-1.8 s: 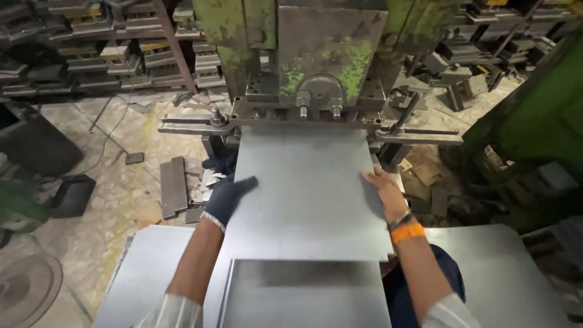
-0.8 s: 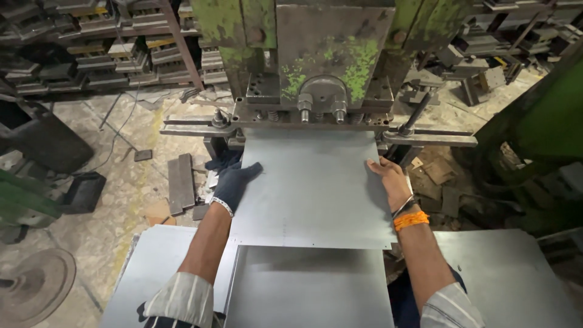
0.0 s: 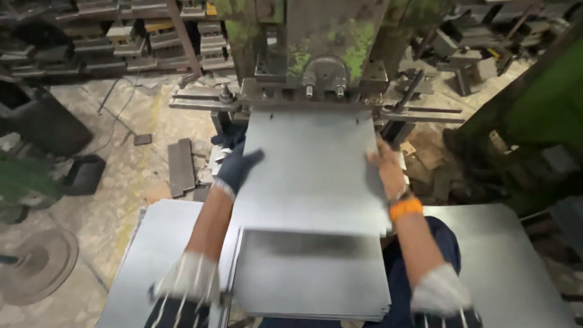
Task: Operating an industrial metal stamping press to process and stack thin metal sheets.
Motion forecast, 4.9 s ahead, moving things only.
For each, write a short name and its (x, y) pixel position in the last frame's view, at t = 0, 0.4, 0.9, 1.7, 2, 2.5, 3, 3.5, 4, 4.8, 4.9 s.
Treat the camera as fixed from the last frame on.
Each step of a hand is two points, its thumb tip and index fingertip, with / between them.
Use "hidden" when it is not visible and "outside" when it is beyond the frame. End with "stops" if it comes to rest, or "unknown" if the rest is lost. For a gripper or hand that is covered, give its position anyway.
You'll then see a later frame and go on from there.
thin grey metal sheet: (312, 169) (309, 239) (306, 240) (305, 254) stops
thin grey metal sheet: (159, 260) (159, 260) (159, 260) (153, 279) (133, 277) (105, 267) (247, 218) (310, 180) (307, 157) stops
left hand: (271, 153)/(262, 148) (249, 237)/(243, 214) (262, 207)/(244, 188) (160, 239)/(123, 248) (132, 236)/(88, 246) (69, 232)/(60, 250) (172, 222)/(180, 206) (256, 171)/(247, 158) (259, 137)/(250, 136) stops
right hand: (365, 154)/(369, 140) (369, 231)/(369, 208) (345, 227)/(367, 205) (200, 251)/(195, 238) (197, 249)/(198, 238) (193, 235)/(186, 222) (320, 220)/(329, 207) (369, 166)/(371, 161) (363, 137)/(365, 135) (358, 137)/(361, 139) (360, 140)/(362, 141)

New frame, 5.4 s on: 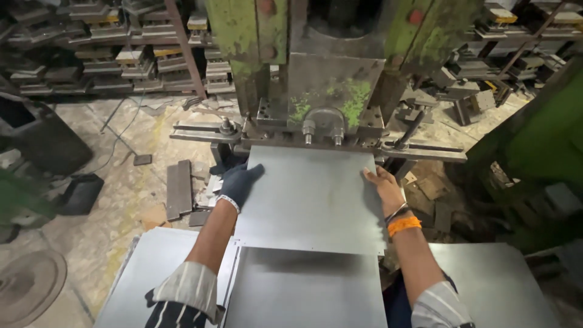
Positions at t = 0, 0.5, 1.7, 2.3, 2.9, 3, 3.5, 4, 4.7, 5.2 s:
thin grey metal sheet: (311, 197) (306, 277) (296, 252) stops
thin grey metal sheet: (155, 273) (155, 273) (155, 273) (157, 317) (144, 308) (145, 307) (151, 313) (138, 302) (149, 277) (291, 251)
left hand: (270, 169)/(259, 168) (245, 277)/(237, 249) (178, 259)/(152, 259) (143, 269)/(114, 289) (90, 265)/(88, 250) (147, 258)/(127, 243) (143, 262)/(112, 268) (134, 256)/(96, 267) (94, 255)/(100, 270) (240, 248)/(243, 240)
right hand: (364, 171)/(367, 168) (369, 283)/(370, 259) (204, 281)/(202, 269) (193, 283)/(193, 274) (190, 280)/(189, 275) (193, 282)/(194, 278) (192, 284)/(192, 277) (192, 286)/(192, 278) (228, 256)/(223, 253) (362, 250)/(358, 229)

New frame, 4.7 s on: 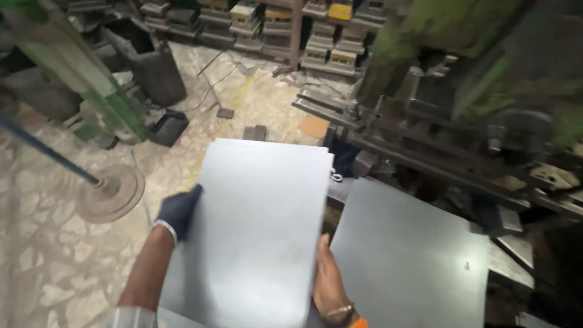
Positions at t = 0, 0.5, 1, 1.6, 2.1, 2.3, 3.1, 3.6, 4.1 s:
thin grey metal sheet: (255, 232) (408, 262) (419, 210) (429, 210) (436, 207) (433, 207) (418, 206) (392, 282) (391, 279)
left hand: (197, 188)/(195, 202) (350, 239)/(349, 230) (371, 173)/(358, 164) (399, 163)/(381, 159) (405, 167)/(385, 159) (392, 166)/(378, 160) (399, 168)/(380, 159) (353, 260)/(346, 226) (378, 254)/(360, 209)
right hand: (326, 240)/(311, 232) (490, 297)/(484, 269) (497, 222)/(495, 212) (505, 213)/(505, 207) (515, 206)/(520, 213) (516, 205)/(522, 217) (498, 211)/(503, 198) (487, 322)/(486, 299) (462, 310)/(493, 302)

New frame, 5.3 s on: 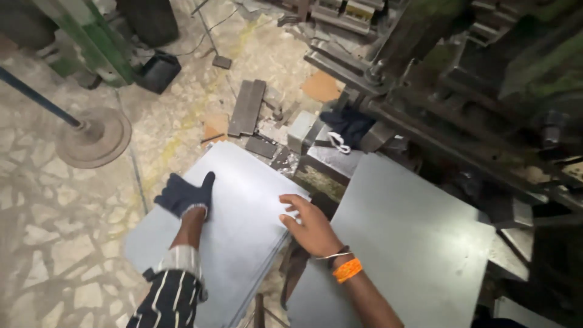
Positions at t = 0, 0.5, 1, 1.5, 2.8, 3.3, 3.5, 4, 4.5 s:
thin grey metal sheet: (221, 230) (228, 232) (223, 225) (234, 206) (451, 195) (457, 200) (445, 196) (439, 196) (446, 208)
left hand: (213, 173)/(172, 177) (235, 169)/(216, 151) (210, 170)/(181, 171) (178, 130)/(168, 145) (434, 151)/(409, 141) (421, 147)/(404, 136) (416, 145)/(399, 135) (447, 152)/(415, 140) (434, 182)/(402, 160)
right hand: (282, 218)/(280, 198) (288, 220)/(287, 206) (288, 214)/(295, 198) (322, 219)/(332, 198) (526, 209)/(528, 203) (549, 213)/(553, 212) (535, 215)/(541, 212) (525, 204)/(524, 200) (536, 236)/(542, 220)

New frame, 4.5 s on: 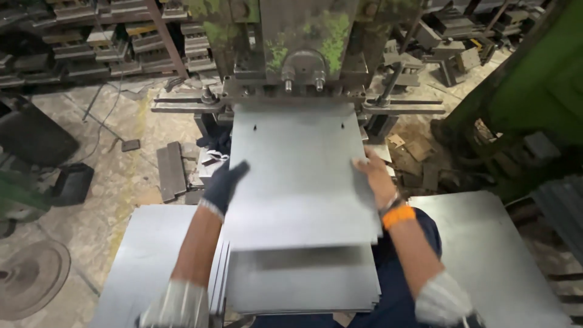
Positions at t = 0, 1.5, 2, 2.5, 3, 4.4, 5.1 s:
thin grey metal sheet: (301, 173) (284, 272) stops
thin grey metal sheet: (146, 262) (145, 294) (128, 264) (255, 230) (288, 176) (283, 159) (281, 176)
left hand: (255, 161)/(240, 157) (111, 261)/(88, 280) (32, 238)/(36, 249) (172, 210)/(182, 198) (236, 175)/(229, 170) (235, 147)/(229, 145) (234, 167)/(220, 160)
right hand: (353, 158)/(356, 145) (199, 240)/(192, 236) (215, 243)/(208, 240) (320, 222)/(325, 204) (342, 165)/(352, 160) (330, 139)/(334, 138) (338, 165)/(344, 157)

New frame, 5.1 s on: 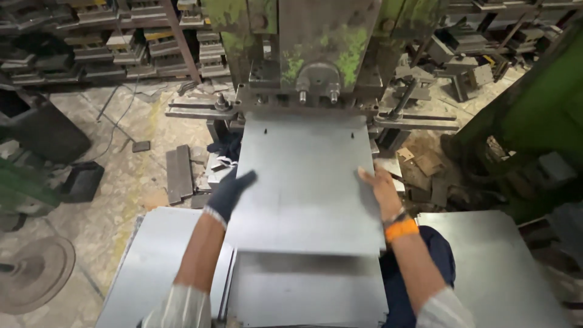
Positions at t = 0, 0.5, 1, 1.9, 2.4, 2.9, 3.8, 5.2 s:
thin grey metal sheet: (307, 180) (311, 239) (311, 240) (313, 242) (310, 242) (314, 242) (347, 258) (504, 298)
left hand: (261, 170)/(244, 164) (257, 244)/(250, 219) (279, 203)/(247, 182) (282, 214)/(247, 185) (275, 205)/(247, 183) (283, 211)/(250, 184) (304, 200)/(283, 174) (482, 295)/(445, 272)
right hand: (363, 171)/(368, 164) (364, 235)/(373, 211) (356, 235)/(377, 217) (358, 226)/(376, 209) (360, 215)/(374, 197) (352, 206)/(369, 191) (400, 225)/(405, 219) (507, 281)/(530, 270)

